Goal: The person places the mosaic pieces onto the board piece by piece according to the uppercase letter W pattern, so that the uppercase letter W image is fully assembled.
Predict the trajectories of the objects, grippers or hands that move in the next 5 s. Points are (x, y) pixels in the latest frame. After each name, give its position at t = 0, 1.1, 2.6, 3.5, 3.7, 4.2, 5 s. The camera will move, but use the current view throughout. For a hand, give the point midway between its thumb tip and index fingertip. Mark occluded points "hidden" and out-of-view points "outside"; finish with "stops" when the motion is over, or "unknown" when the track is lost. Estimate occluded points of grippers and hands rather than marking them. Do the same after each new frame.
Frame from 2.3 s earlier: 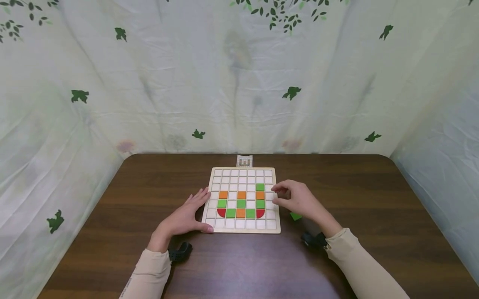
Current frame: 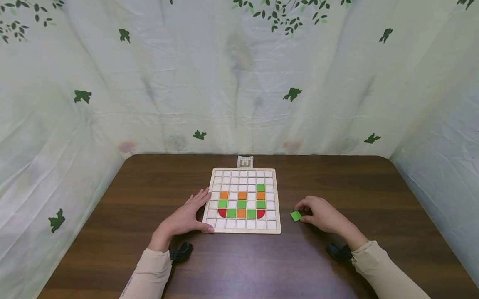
green square mosaic tile: (296, 216) (276, 203) (244, 191) (231, 186) (229, 186) stops
right hand: (291, 215) (271, 204) (239, 192) (225, 186) (223, 186) (221, 186) (219, 186)

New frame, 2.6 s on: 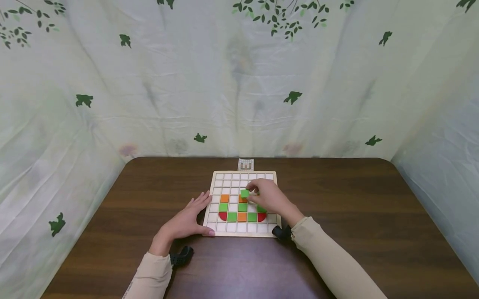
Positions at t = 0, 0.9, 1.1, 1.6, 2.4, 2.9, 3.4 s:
green square mosaic tile: (245, 194) (231, 189) (229, 188) (227, 189) stops
right hand: (239, 195) (226, 189) (224, 188) (222, 188) (220, 189) (227, 183) (244, 184)

